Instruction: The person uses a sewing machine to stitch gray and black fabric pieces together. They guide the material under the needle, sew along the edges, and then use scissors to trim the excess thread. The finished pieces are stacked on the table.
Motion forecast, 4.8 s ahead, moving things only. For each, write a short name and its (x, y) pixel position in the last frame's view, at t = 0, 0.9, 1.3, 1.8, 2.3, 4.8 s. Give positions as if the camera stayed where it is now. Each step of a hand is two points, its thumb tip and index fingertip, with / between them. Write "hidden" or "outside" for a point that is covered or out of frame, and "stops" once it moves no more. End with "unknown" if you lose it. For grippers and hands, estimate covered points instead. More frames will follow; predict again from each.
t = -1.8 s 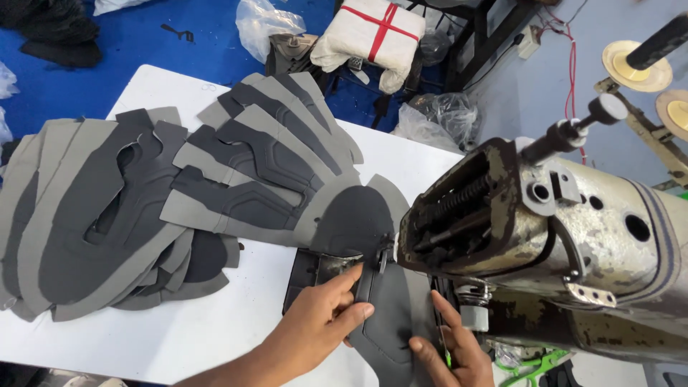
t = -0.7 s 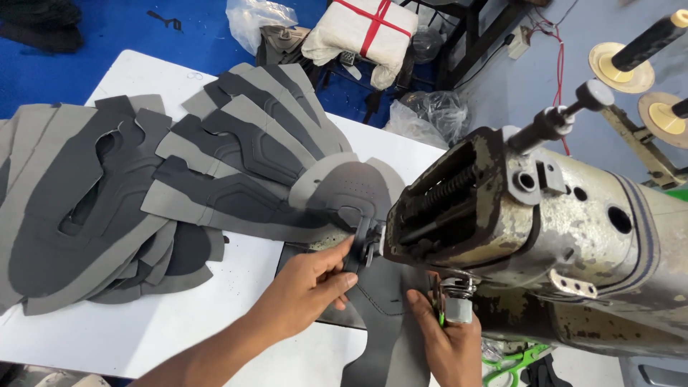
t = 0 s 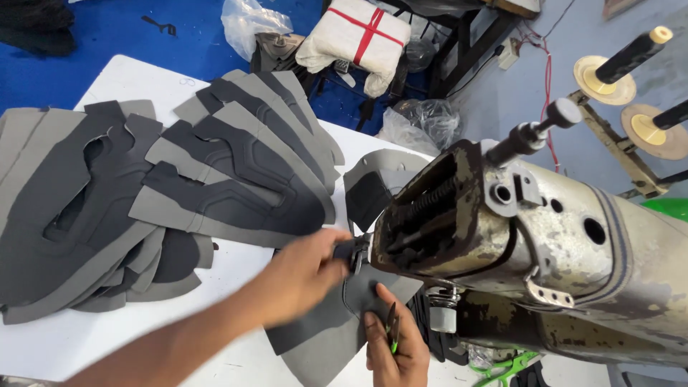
gray and black fabric shoe upper: (344, 290) (341, 266) (333, 253) (362, 228) (338, 239) (338, 239)
gray and black fabric shoe upper: (70, 210) (70, 210) (70, 210) (70, 210) (70, 210) (317, 345)
green-handled thread snips: (392, 331) (420, 304) (410, 311) outside hidden hidden
left hand: (342, 267)/(349, 237) (338, 254)/(359, 214) (342, 230)/(384, 212) (338, 230)/(343, 200) (260, 246)/(261, 216) (294, 380)/(294, 367)
right hand: (369, 319)/(379, 290) (395, 282)/(398, 280) (391, 297)/(396, 281) (386, 371)/(387, 359) (380, 287)/(394, 280) unknown

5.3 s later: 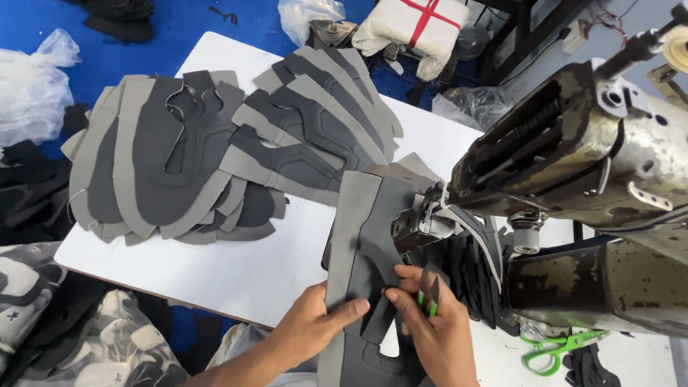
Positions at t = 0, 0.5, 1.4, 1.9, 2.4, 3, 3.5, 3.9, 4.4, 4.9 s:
gray and black fabric shoe upper: (371, 285) (374, 292) (384, 291) (397, 291) (403, 289) (399, 287) (394, 286) (381, 286) (378, 275) (442, 284)
green-handled thread snips: (428, 295) (424, 295) (490, 336) (480, 348) (484, 350) (482, 350) (488, 355) (454, 304) (439, 291) (483, 344)
left hand: (364, 305)/(359, 306) (370, 332)/(365, 305) (371, 330)/(363, 281) (378, 327)/(373, 297) (374, 324)/(368, 296) (374, 325)/(365, 281) (373, 324)/(363, 288) (375, 339)/(371, 301) (360, 324)/(353, 302) (416, 309)/(411, 291)
right hand: (395, 294)/(402, 271) (388, 296)/(393, 274) (469, 320)/(464, 331) (446, 340)/(457, 319) (449, 339)/(464, 314) (448, 340)/(461, 312) (470, 333)/(476, 327) (413, 306)/(421, 274) (394, 288)/(411, 270) (433, 314)/(451, 301)

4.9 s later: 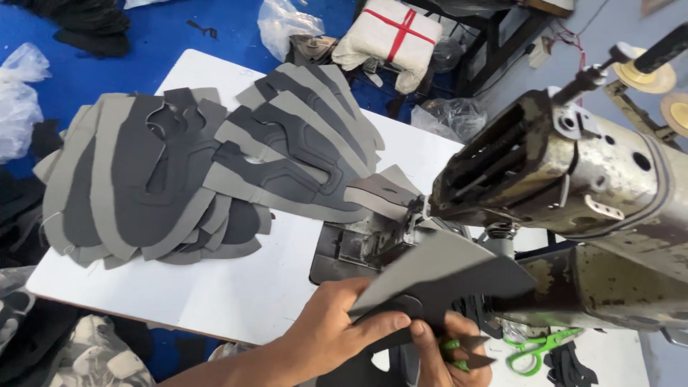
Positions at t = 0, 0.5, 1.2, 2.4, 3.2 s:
gray and black fabric shoe upper: (425, 296) (386, 309) (360, 259) (356, 253) (365, 238)
green-handled thread snips: (464, 353) (427, 342) (404, 290) (420, 260) (430, 251)
left hand: (401, 320)/(395, 303) (397, 302)/(386, 288) (389, 243)/(403, 237) (387, 233)/(391, 220) (397, 215)/(403, 200)
right hand: (417, 325)/(433, 312) (393, 334)/(396, 322) (374, 274)/(373, 275) (393, 246)/(393, 257) (406, 234)/(397, 250)

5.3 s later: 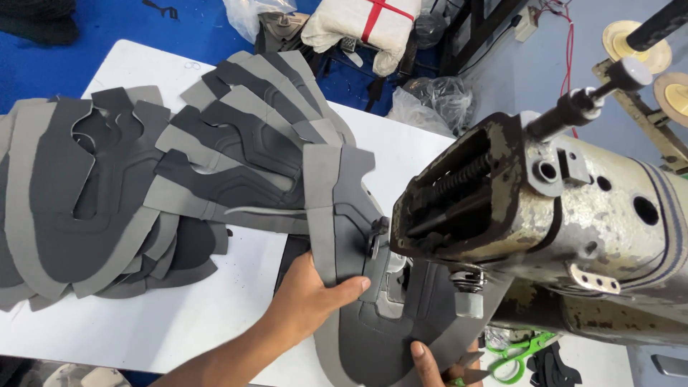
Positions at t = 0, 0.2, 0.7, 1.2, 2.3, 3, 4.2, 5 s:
gray and black fabric shoe upper: (269, 177) (269, 177) (269, 177) (269, 177) (240, 169) (265, 158) stops
gray and black fabric shoe upper: (376, 285) (378, 278) (372, 255) (372, 259) (372, 259) (372, 264) (342, 259) (370, 264)
green-handled thread snips: (464, 372) (465, 360) (426, 371) (377, 367) (269, 238) (317, 347) (428, 300) (443, 336)
left hand: (365, 281)/(361, 272) (365, 272)/(361, 260) (358, 261)/(355, 241) (318, 228)/(304, 193) (258, 241)/(251, 199) (316, 202)/(320, 176) (336, 256)/(332, 237) (349, 314)/(350, 266)
right hand: (419, 343)/(461, 312) (419, 333)/(449, 303) (455, 322)/(439, 313) (379, 348)/(374, 357) (275, 245)/(274, 264) (297, 332)/(326, 291) (402, 290)/(415, 268) (415, 327)/(436, 292)

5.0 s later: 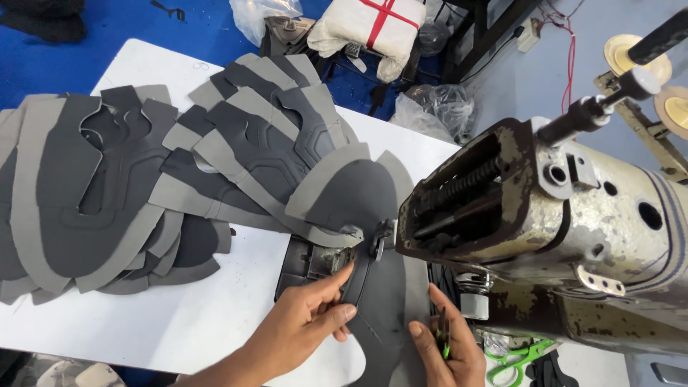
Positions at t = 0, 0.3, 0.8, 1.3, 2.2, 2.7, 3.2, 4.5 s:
gray and black fabric shoe upper: (371, 263) (376, 257) (371, 254) (367, 262) (361, 263) (353, 253) (357, 239) (352, 226)
green-handled thread snips: (443, 335) (448, 312) (434, 305) (423, 315) (443, 280) (437, 289) (414, 318) hidden
left hand: (353, 310)/(353, 264) (358, 286)/(356, 242) (363, 253)/(374, 211) (362, 292)/(353, 235) (363, 259)/(370, 200) (365, 221)/(400, 199) (377, 219)/(422, 196) (363, 200)/(383, 184)
right hand: (416, 325)/(436, 292) (420, 303)/(435, 282) (408, 298)/(418, 278) (397, 307)/(402, 285) (417, 283)/(413, 260) (411, 284)/(416, 261) (397, 297)/(396, 295) (423, 267)/(419, 269)

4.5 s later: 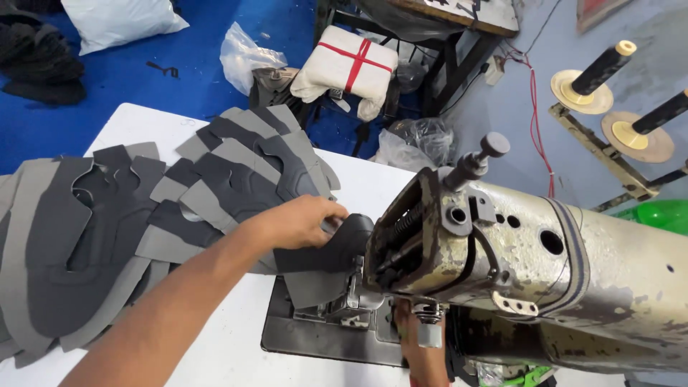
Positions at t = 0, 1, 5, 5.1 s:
gray and black fabric shoe upper: (328, 258) (326, 258) (345, 234) (345, 234)
gray and black fabric shoe upper: (75, 249) (75, 249) (324, 381) (318, 375)
green-handled thread snips: hidden (377, 310) hidden outside
left hand: (332, 235)/(350, 218) (365, 223)/(352, 214) outside outside
right hand: (403, 293)/(399, 296) (380, 283)/(380, 283) unknown

